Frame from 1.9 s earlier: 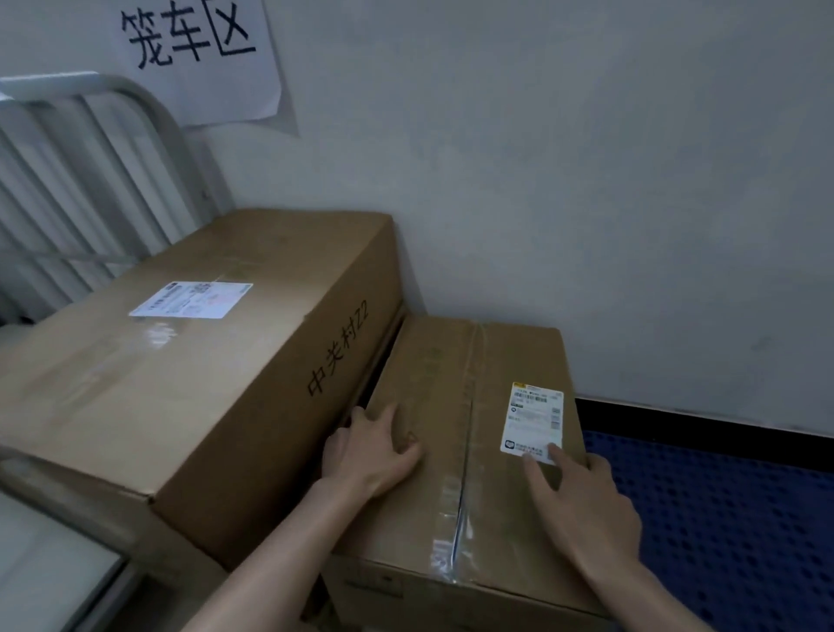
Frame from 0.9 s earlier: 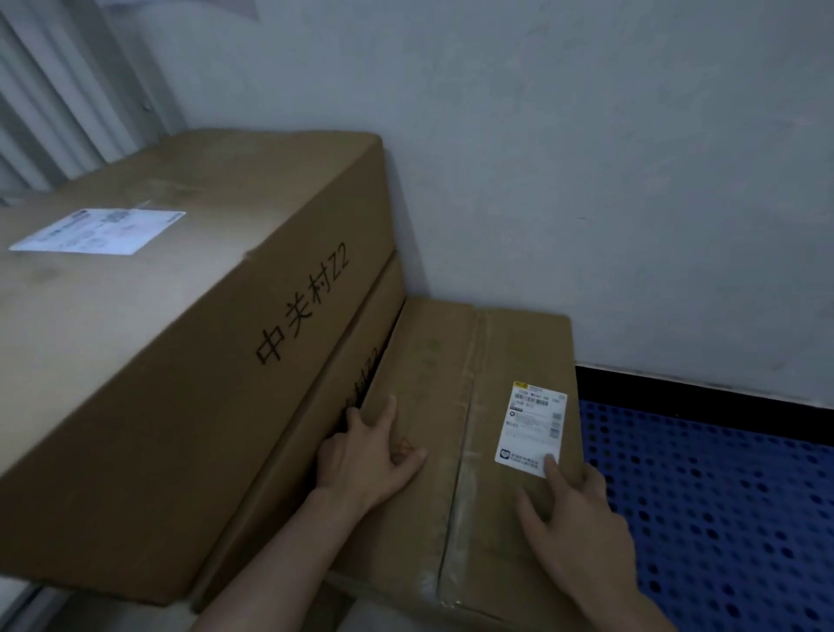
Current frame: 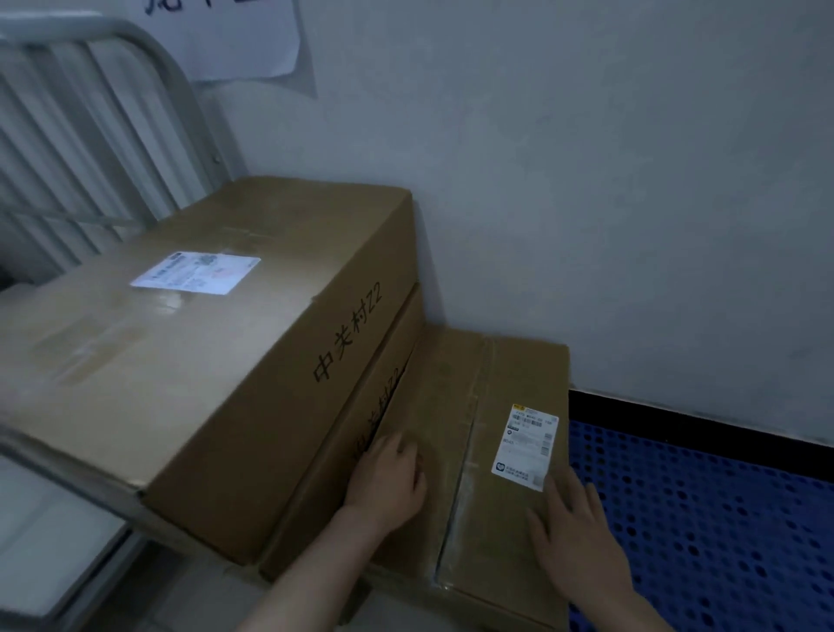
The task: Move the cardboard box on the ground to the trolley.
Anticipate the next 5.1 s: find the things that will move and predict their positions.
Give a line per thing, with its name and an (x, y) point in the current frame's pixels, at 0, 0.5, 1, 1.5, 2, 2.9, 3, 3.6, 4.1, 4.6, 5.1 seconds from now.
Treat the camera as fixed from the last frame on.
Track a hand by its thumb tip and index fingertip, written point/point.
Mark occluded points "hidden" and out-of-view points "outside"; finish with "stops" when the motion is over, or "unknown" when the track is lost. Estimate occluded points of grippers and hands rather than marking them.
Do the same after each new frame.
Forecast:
left hand: (424, 466)/(414, 441) outside/(346, 5) unknown
right hand: (526, 503)/(543, 457) outside unknown

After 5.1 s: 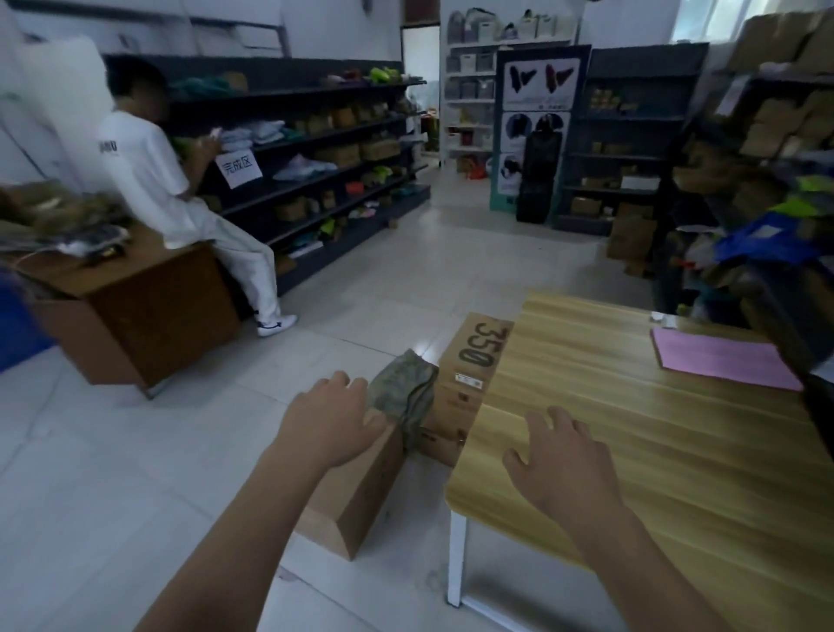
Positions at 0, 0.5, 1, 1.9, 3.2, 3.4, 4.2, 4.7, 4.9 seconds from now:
long plain cardboard box with taped seam: (354, 493) (354, 493) (354, 493) (354, 493) (354, 493) (354, 493) (342, 472) (344, 467) (337, 456)
left hand: (384, 408)/(362, 385) (275, 339)/(269, 327) (228, 305)/(227, 295) (242, 278)/(242, 274) (298, 439)/(296, 430) (304, 448)/(304, 438) (320, 451)/(320, 435) (325, 449)/(323, 429) (322, 436)/(319, 416)
right hand: (507, 444)/(526, 424) (346, 354)/(363, 349) (300, 313)/(316, 311) (290, 287)/(313, 281) (336, 462)/(352, 444) (348, 467)/(365, 453) (354, 461)/(364, 453) (344, 457)/(366, 449) (334, 447)/(363, 438)

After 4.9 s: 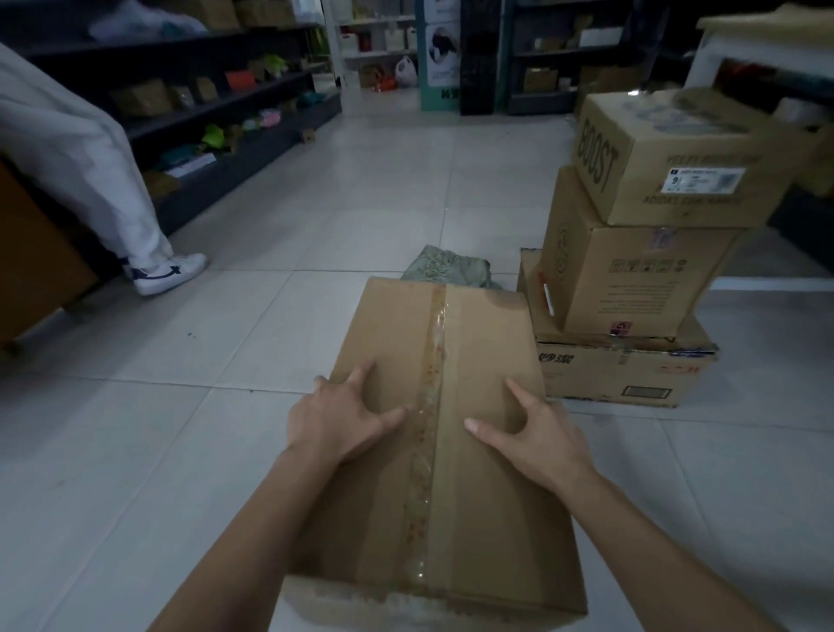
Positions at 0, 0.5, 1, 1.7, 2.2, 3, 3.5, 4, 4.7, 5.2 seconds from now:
long plain cardboard box with taped seam: (437, 443) (445, 382) (480, 270) hidden hidden hidden hidden hidden hidden hidden
left hand: (412, 400)/(370, 354) (411, 329)/(354, 273) outside unknown
right hand: (466, 419)/(511, 376) (487, 330)/(538, 279) (606, 19)/outside unknown

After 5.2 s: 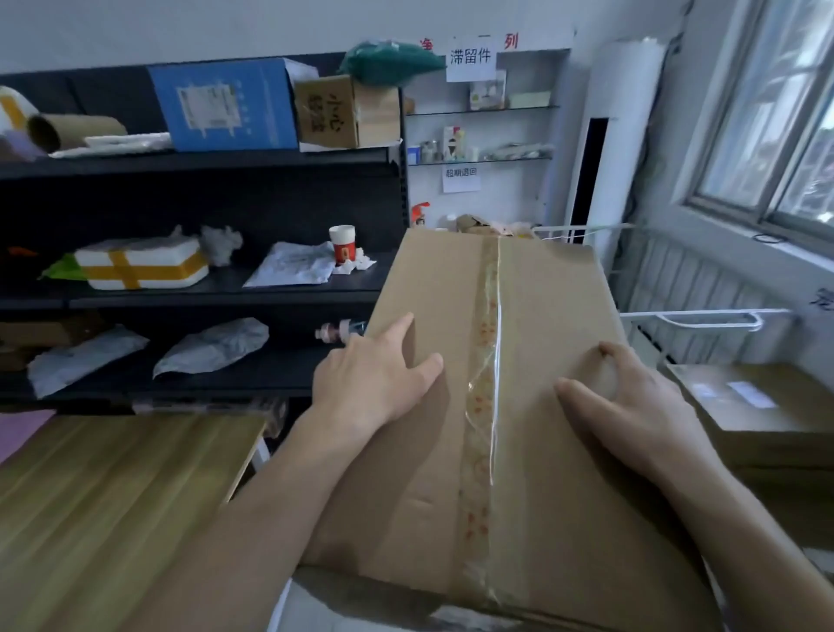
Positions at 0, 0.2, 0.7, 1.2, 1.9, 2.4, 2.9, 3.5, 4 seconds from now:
long plain cardboard box with taped seam: (499, 424) (523, 380) (550, 289) (654, 280) outside outside outside outside (828, 463)
left hand: (439, 347)/(410, 302) (476, 320)/(455, 284) (528, 253)/(520, 236) (632, 253)/(629, 235) outside/(828, 238) outside outside outside outside
right hand: (561, 379)/(598, 340) (579, 353)/(620, 324) (600, 293)/(650, 276) (704, 296)/(767, 288) outside outside outside outside outside

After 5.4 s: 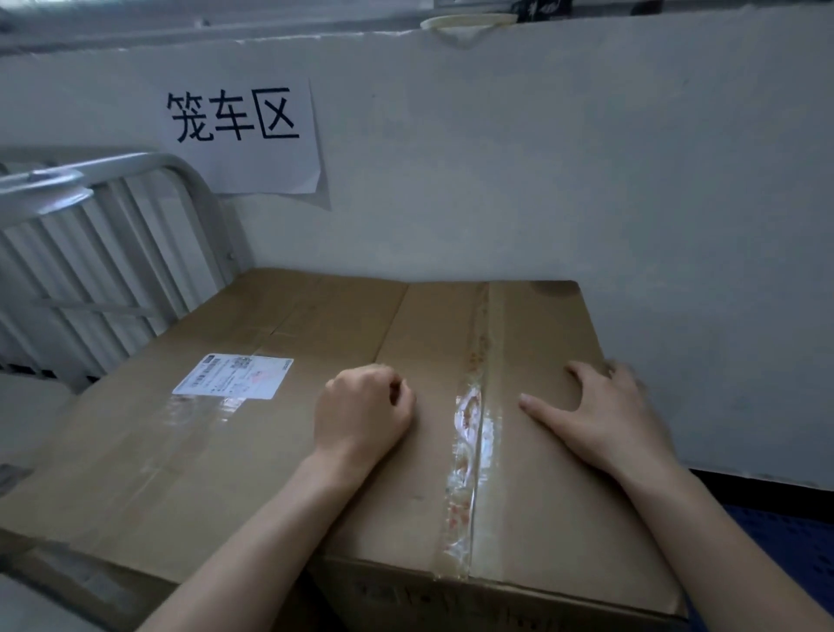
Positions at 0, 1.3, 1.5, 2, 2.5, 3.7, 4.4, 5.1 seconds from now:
long plain cardboard box with taped seam: (493, 437) (507, 220) (507, 220) (507, 220) (507, 220) hidden hidden hidden

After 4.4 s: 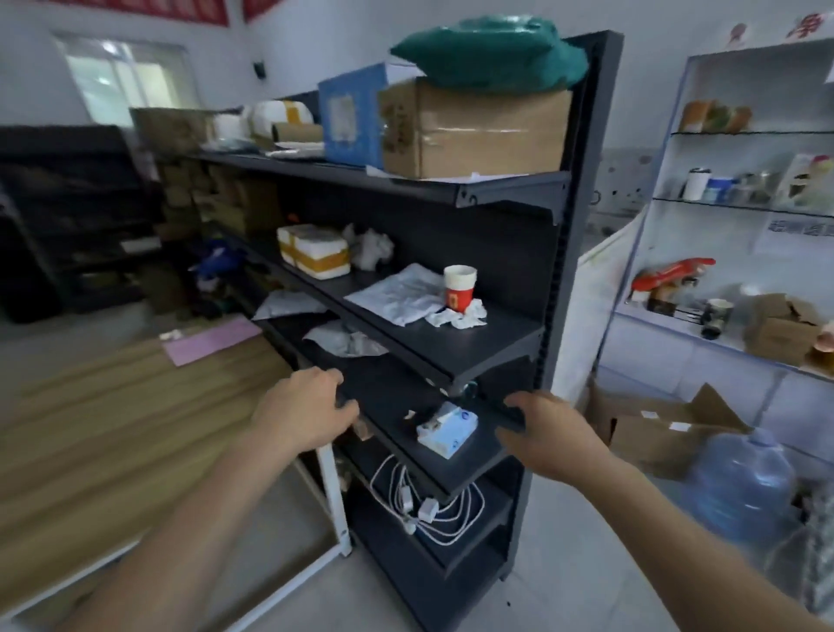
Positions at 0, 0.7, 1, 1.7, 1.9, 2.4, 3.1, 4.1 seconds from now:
left hand: (358, 402)/(342, 394) (69, 454)/(29, 478) (45, 436)/(13, 445) outside outside outside outside outside
right hand: (497, 427)/(504, 399) (237, 436)/(251, 427) (203, 403)/(218, 381) (87, 386)/(97, 367) (8, 417)/(23, 397) outside outside outside

